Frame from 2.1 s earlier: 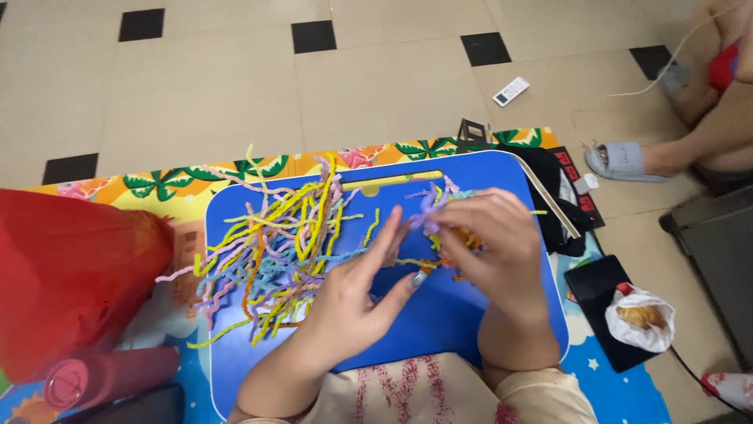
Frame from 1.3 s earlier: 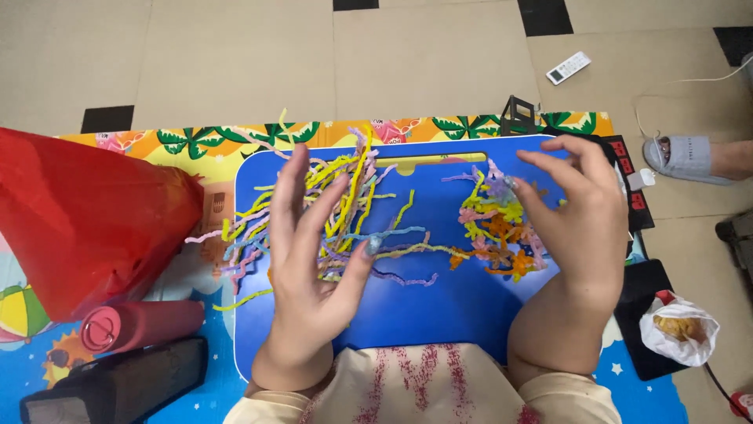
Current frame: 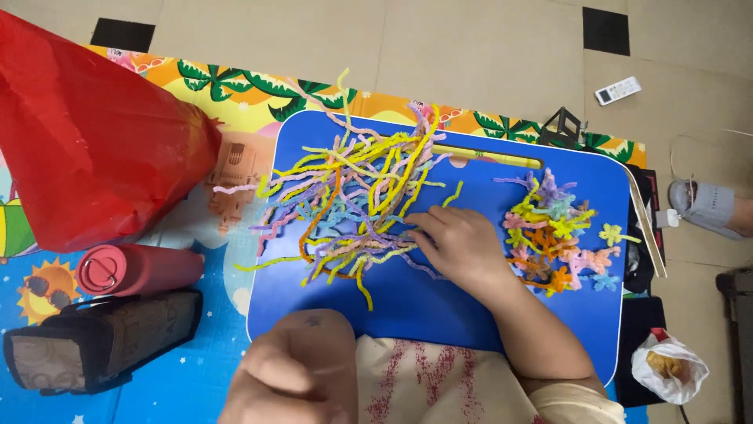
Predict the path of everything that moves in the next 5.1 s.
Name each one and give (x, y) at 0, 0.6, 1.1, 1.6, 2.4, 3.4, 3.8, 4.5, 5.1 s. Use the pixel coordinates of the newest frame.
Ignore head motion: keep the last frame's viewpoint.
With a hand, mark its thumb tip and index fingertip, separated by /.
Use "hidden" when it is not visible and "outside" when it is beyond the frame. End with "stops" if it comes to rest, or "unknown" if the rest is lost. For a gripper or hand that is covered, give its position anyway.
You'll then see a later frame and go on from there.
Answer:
pale yellow pipe cleaner: hidden (496, 263) (492, 267) (488, 272) (494, 231) (549, 270) (547, 278) (518, 269) (518, 225)
purple pipe cleaner: (421, 267) (435, 287) (455, 316) (479, 322) stops
left hand: (351, 421)/outside (527, 417)/(532, 412) (525, 412)/(540, 407) (533, 416)/(553, 413) (539, 363)/(572, 340) (514, 289)/(523, 278) (509, 285)/(531, 280) (499, 263)/(500, 263) (488, 225)/(484, 225)
right hand: (412, 230)/(408, 221) (405, 269)/(405, 258) (411, 275)/(407, 270) (410, 274)/(409, 269) (511, 233)/(507, 225) (549, 251)/(560, 249) (556, 258)/(555, 255) (523, 279)/(522, 280) (489, 248)/(502, 240)

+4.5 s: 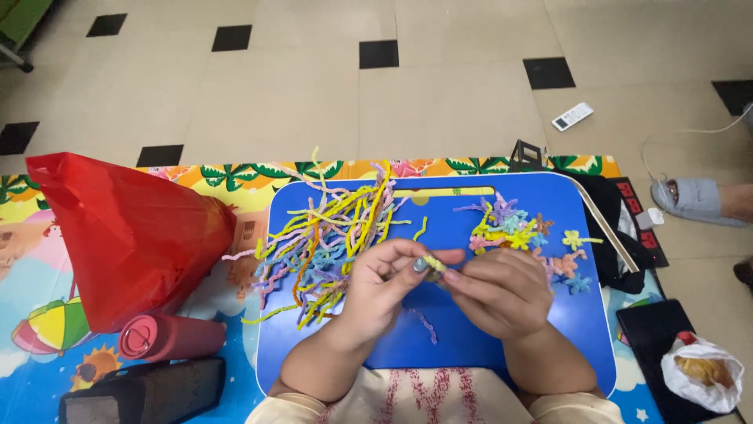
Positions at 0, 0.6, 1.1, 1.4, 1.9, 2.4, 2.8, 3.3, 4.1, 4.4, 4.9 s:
pale yellow pipe cleaner: (433, 263) (431, 230) (437, 255) (436, 249) (444, 245) (439, 240) (430, 252) (431, 257) (438, 257) (442, 258) (449, 237)
left hand: (425, 263)/(430, 264) (417, 236)/(417, 237) (432, 248)/(424, 237) (425, 248)/(415, 240) (446, 254)/(444, 229) (438, 243)/(449, 229) (427, 240)/(443, 235) (434, 248)/(443, 248) (436, 249)/(435, 247) (439, 250)/(442, 250) (432, 247)/(437, 235)
right hand: (451, 274)/(443, 273) (425, 255)/(429, 246) (427, 283)/(444, 252) (433, 275)/(434, 260) (449, 244)/(445, 250) (441, 254)/(437, 252) (451, 251)/(451, 247) (462, 235)/(460, 239) (458, 242)/(446, 256) (449, 252)/(450, 251) (452, 243)/(445, 244)

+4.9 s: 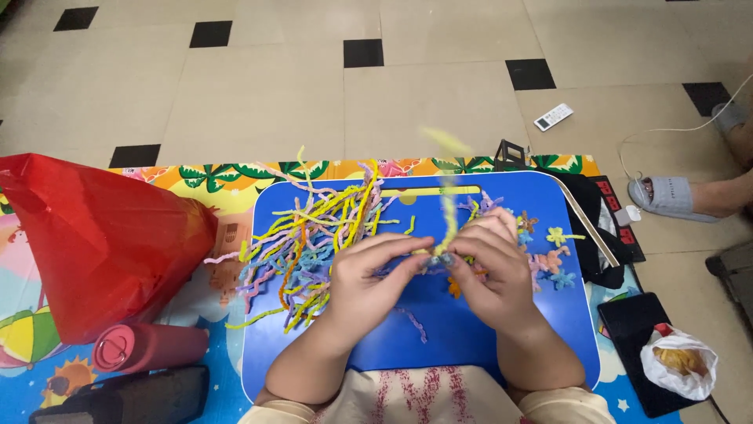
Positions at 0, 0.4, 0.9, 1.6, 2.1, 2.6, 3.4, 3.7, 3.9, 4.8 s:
pale yellow pipe cleaner: (442, 245) (445, 245) (429, 237) (424, 232) (422, 233) (430, 237) (429, 238) (432, 255) (427, 244) (425, 236)
left hand: (425, 256)/(430, 244) (421, 249)/(435, 244) (412, 233)/(420, 233) (418, 231)/(418, 217) (419, 234)/(393, 186) (419, 235)/(379, 189) (420, 244)/(424, 234) (427, 257)/(435, 250) (424, 242)/(426, 239) (422, 242)/(410, 203)
right hand: (445, 251)/(438, 252) (468, 244)/(454, 241) (438, 233)/(433, 231) (434, 236)/(438, 229) (442, 223)/(432, 227) (433, 235)/(435, 237) (462, 243)/(452, 244) (449, 244)/(457, 235) (439, 244)/(438, 242) (453, 223)/(448, 228)

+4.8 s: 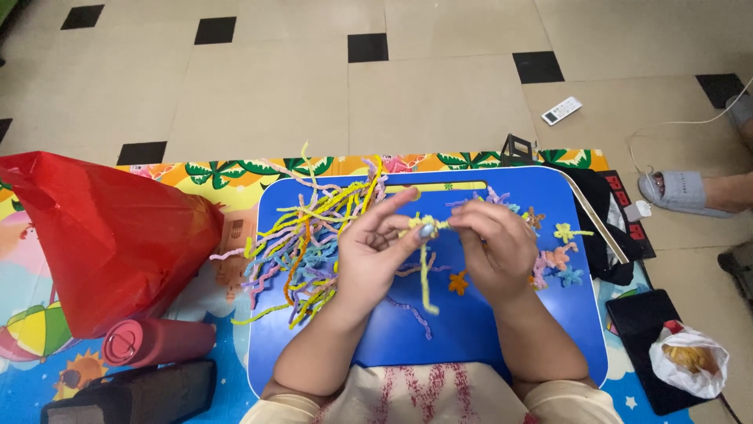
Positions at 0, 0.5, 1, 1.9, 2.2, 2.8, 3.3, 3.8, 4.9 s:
pale yellow pipe cleaner: (426, 226) (422, 231) (434, 237) (450, 253) (446, 259) (428, 245) (423, 250) (440, 249) (449, 241)
left hand: (424, 232)/(410, 193) (420, 231)/(382, 179) (425, 237)/(414, 195) (439, 253)/(445, 249) (436, 255)/(442, 257) (422, 235)/(423, 237) (431, 242)/(424, 238) (437, 241)/(430, 237) (440, 262)/(447, 228)
right hand: (454, 213)/(450, 218) (444, 220)/(438, 227) (440, 235)/(438, 240) (454, 242)/(454, 239) (452, 247)/(456, 243) (443, 249)/(435, 246) (460, 239)/(440, 254) (448, 233)/(444, 242) (472, 225)/(466, 238)

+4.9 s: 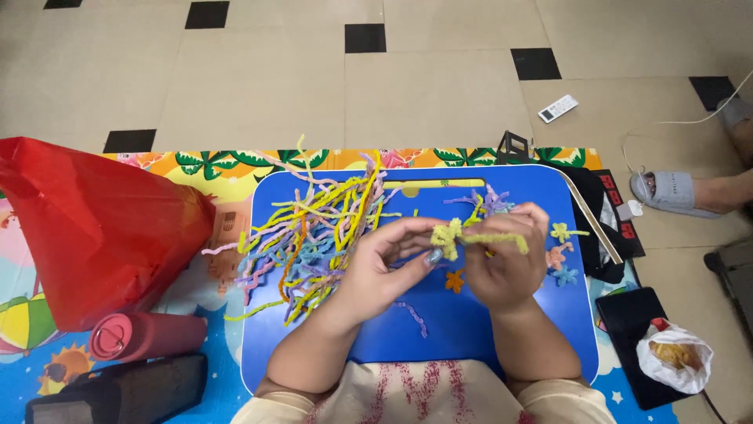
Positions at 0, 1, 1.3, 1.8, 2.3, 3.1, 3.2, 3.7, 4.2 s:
pale yellow pipe cleaner: (447, 238) (437, 240) (431, 249) (437, 247) (434, 248) (440, 240) (439, 247) (432, 246) (426, 239)
left hand: (438, 259)/(445, 224) (424, 254)/(437, 221) (435, 248)/(441, 236) (437, 249)/(439, 235) (410, 244)/(432, 235) (434, 245)/(434, 234) (437, 253)/(439, 241) (435, 247)/(442, 232) (424, 235)/(424, 232)
right hand: (471, 222)/(464, 235) (457, 234)/(455, 236) (450, 235)/(441, 241) (454, 230)/(446, 240) (453, 234)/(447, 236) (455, 235)/(472, 228) (462, 235)/(468, 234) (455, 218)/(452, 222) (439, 232)/(438, 237)

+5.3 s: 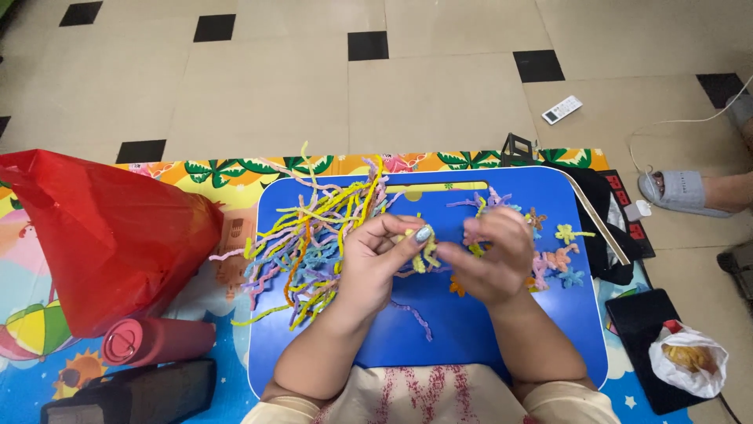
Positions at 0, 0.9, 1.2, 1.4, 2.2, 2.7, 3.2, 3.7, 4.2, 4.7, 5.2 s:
pale yellow pipe cleaner: (424, 247) (437, 248) (436, 254) (434, 254) (434, 251) (439, 243) (441, 229) (433, 248) (439, 250) (447, 259) (443, 263)
left hand: (426, 235)/(422, 231) (432, 253)/(433, 237) (427, 257)/(435, 247) (429, 252)/(438, 246) (431, 251)/(435, 244) (433, 242)/(440, 235) (429, 233)/(437, 225) (430, 251)/(430, 242) (435, 255)/(437, 242) (447, 265)/(448, 248) (446, 274)/(447, 255)
right hand: (451, 239)/(434, 249) (444, 249)/(442, 249) (450, 254)/(455, 245) (446, 245)/(445, 253) (449, 247)/(447, 247) (446, 246)/(449, 231) (461, 218)/(447, 221) (455, 245)/(447, 243) (459, 243)/(449, 232) (459, 262)/(463, 255) (458, 271)/(462, 266)

